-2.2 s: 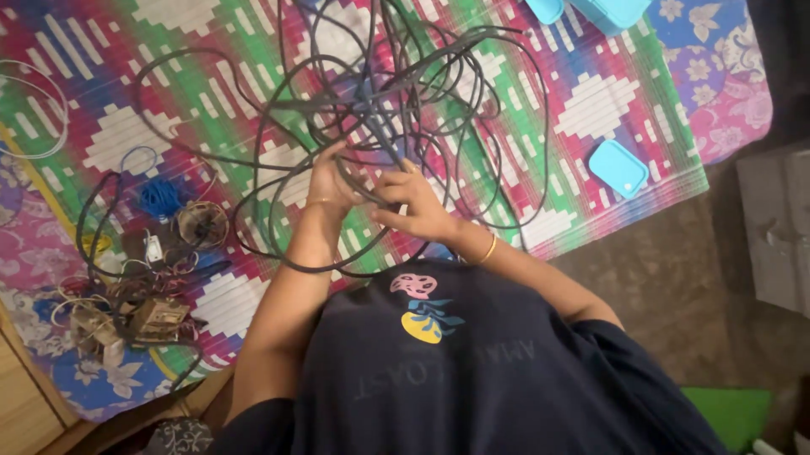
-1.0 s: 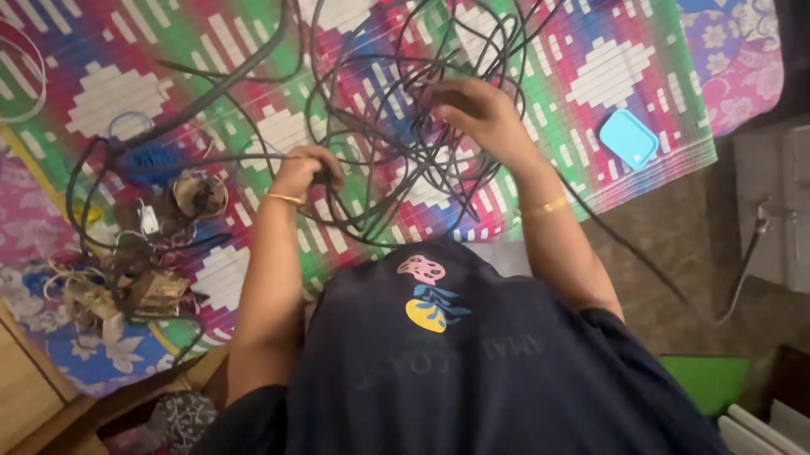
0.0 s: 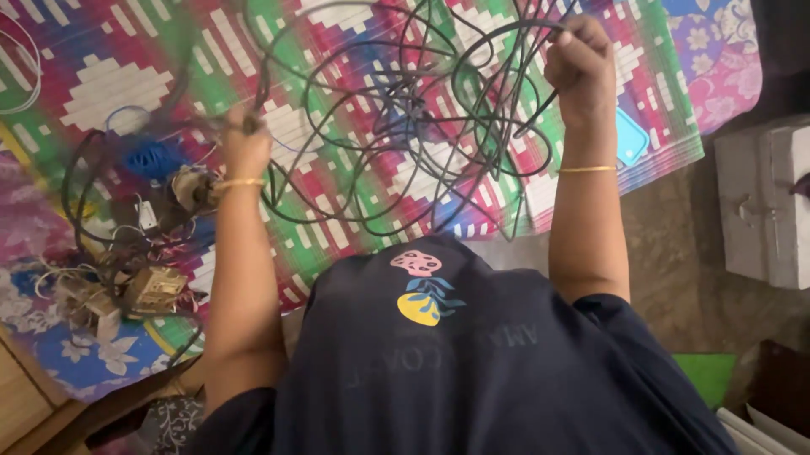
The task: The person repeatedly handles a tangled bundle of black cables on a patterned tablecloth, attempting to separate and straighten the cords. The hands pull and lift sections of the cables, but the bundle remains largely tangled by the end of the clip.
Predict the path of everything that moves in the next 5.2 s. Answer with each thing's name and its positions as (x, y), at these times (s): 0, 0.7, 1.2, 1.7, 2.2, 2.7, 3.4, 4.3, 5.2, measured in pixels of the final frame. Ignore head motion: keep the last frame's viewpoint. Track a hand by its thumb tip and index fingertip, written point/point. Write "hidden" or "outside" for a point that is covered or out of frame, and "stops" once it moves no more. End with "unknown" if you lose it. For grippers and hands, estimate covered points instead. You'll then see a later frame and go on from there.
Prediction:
tangled black cable bundle: (418, 114) (448, 112) (438, 114) (423, 122) (419, 97) (432, 87) (479, 98) (450, 83) (454, 106)
left hand: (264, 129)/(259, 120) (470, 115)/(439, 55) (485, 81)/(447, 93) (298, 57)/(281, 66) (289, 127)/(302, 128) (445, 123)/(425, 113) (282, 11)/outside (451, 109)/(436, 106) (459, 181)/(440, 179)
right hand: (567, 36)/(567, 40) (586, 50)/(575, 53) (465, 108)/(480, 112) (466, 117)/(460, 93) (489, 93)/(493, 74) (485, 115)/(481, 107) (572, 123)/(589, 109) (521, 119)/(538, 94) (566, 39)/(582, 43)

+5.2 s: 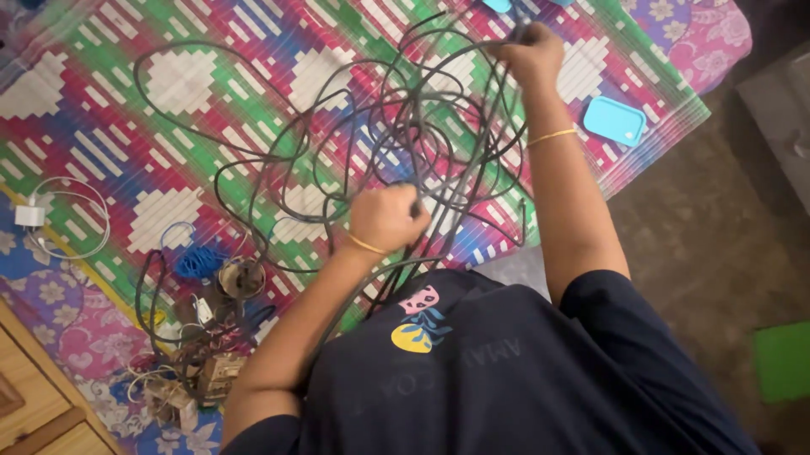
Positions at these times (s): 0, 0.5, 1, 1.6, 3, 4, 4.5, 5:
tangled black cable bundle: (405, 139) (387, 153) (394, 133) (409, 148) (389, 95) (359, 161) (311, 169) (353, 136)
left hand: (422, 204)/(405, 206) (246, 129)/(231, 134) (339, 169)/(327, 157) (413, 199)/(407, 180) (383, 132)/(361, 104) (371, 202)/(318, 133) (280, 170)/(234, 146) (323, 167)/(303, 124)
right hand: (493, 46)/(510, 43) (596, 11)/(606, 14) (469, 147)/(494, 124) (519, 186)/(516, 190) (437, 68)/(439, 76) (377, 200)/(368, 186) (609, 33)/(585, 60) (428, 125)/(426, 126)

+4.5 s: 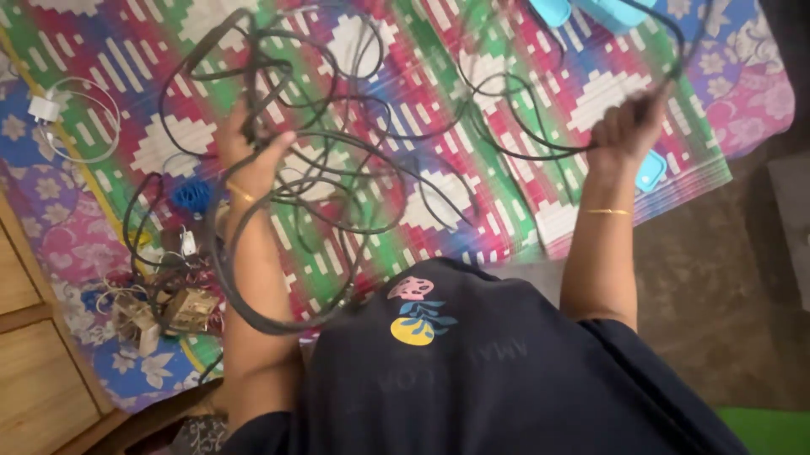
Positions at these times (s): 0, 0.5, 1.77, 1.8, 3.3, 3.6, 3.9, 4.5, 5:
tangled black cable bundle: (329, 145) (379, 122) (398, 120) (399, 120) (347, 154) (366, 167) (393, 163) (394, 164) (401, 148)
left hand: (297, 137)/(255, 101) (343, 146)/(334, 98) (364, 197)/(361, 202) (361, 193)/(363, 195) (253, 137)/(257, 114) (236, 61)/(236, 42) (406, 42)/outside outside (547, 11)/(495, 10)
right hand: (658, 86)/(628, 105) (456, 130)/(453, 130) (431, 166)/(426, 141) (430, 166)/(427, 145) outside outside/(559, 11) outside/(636, 33) outside outside

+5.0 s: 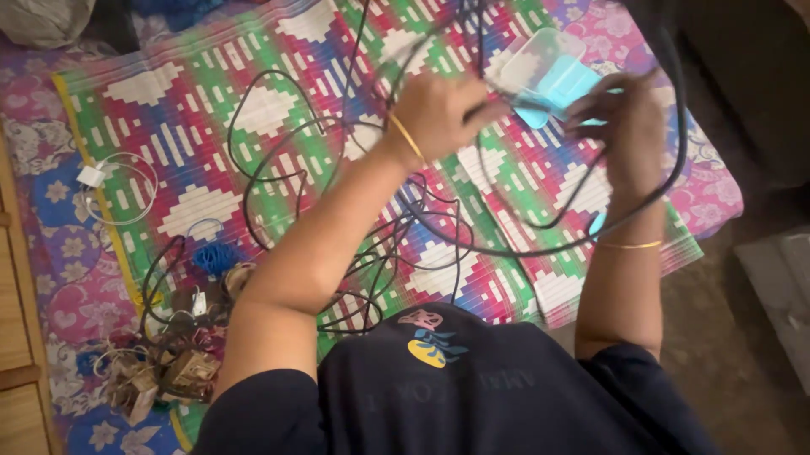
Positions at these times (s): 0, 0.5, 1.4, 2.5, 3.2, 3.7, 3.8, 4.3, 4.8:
tangled black cable bundle: (405, 209) (400, 211) (367, 213) (388, 215) (382, 207) (376, 176) (378, 177) (376, 172) (370, 172)
left hand: (506, 113)/(473, 114) (365, 115)/(346, 146) (466, 236)/(457, 211) (378, 216)/(365, 194) (379, 188)/(356, 186) (380, 152)/(366, 149) (390, 153)/(385, 155) (386, 144)/(390, 134) (420, 160)/(399, 150)
right hand: (666, 73)/(606, 90) (652, 88)/(614, 98) (476, 132)/(456, 137) (442, 197)/(452, 183) (436, 181)/(429, 177) (426, 159)/(416, 138) (419, 168)/(413, 140) (392, 204)/(394, 154) (393, 186)/(407, 163)

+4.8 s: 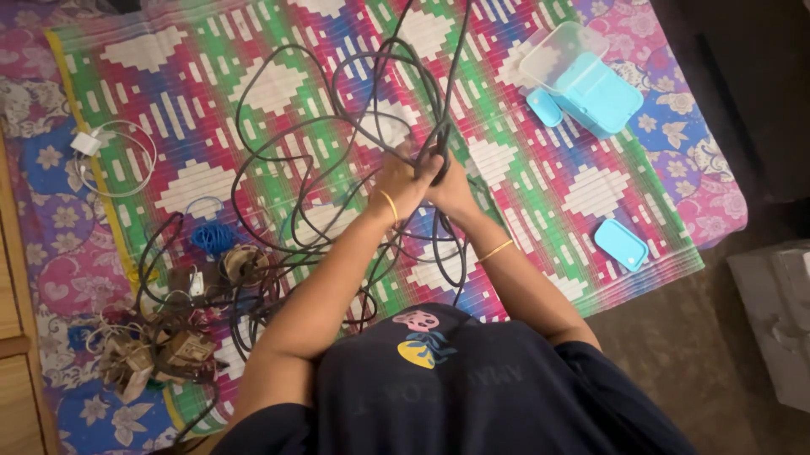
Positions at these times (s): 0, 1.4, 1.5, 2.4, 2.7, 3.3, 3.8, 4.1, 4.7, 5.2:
tangled black cable bundle: (386, 164) (424, 142) (418, 145) (412, 193) (422, 197) (456, 212) (448, 206) (418, 214) (437, 207) (447, 205)
left hand: (441, 159)/(418, 144) (406, 158)/(405, 154) (409, 160)/(403, 162) (360, 130)/(324, 94) (344, 115)/(329, 106) (36, 84)/(54, 99) (83, 130)/(119, 156) (253, 206)/(250, 206) (401, 170)/(374, 155) (428, 202)/(427, 194)
right hand: (409, 181)/(425, 158) (452, 145)/(441, 107) (449, 146)/(436, 101) (469, 184)/(434, 153) (507, 165)/(479, 151) (672, 159)/(634, 150) (618, 177)/(603, 148) (526, 213)/(508, 191) (559, 203)/(540, 179) (588, 209)/(585, 184)

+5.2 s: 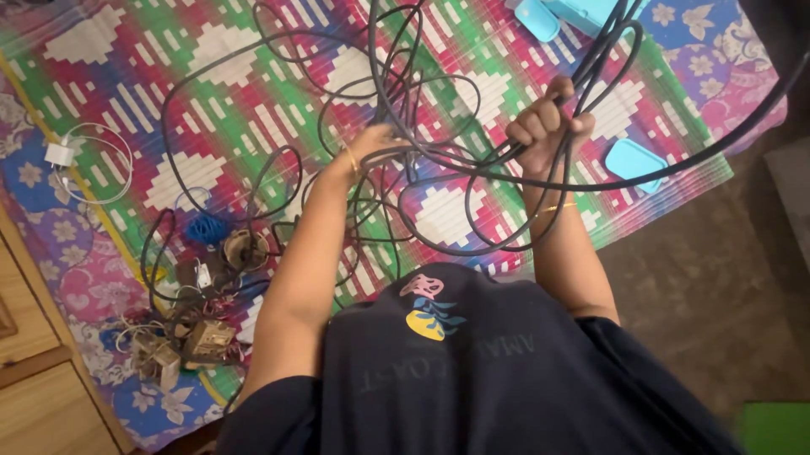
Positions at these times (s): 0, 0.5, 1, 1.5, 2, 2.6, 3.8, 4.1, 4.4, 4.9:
tangled black cable bundle: (424, 145) (409, 145) (398, 139) (380, 141) (386, 138) (402, 139) (401, 132) (417, 138) (431, 156) (423, 149)
left hand: (407, 144)/(406, 135) (364, 150)/(357, 134) (390, 160)/(369, 146) (191, 85)/(219, 98) (316, 77)/(326, 92) (380, 120)/(366, 118) (426, 156)/(433, 126) (376, 159)/(351, 146) (235, 147)/(239, 146) (306, 85)/(308, 91)
right hand: (575, 124)/(568, 95) (577, 125)/(563, 97) (606, 108)/(590, 87) (678, 111)/(661, 81) (561, 101)/(531, 102) (506, 111)/(474, 96) (479, 122)/(442, 104) (514, 105)/(481, 100) (583, 110)/(541, 110) (525, 110)/(485, 103)

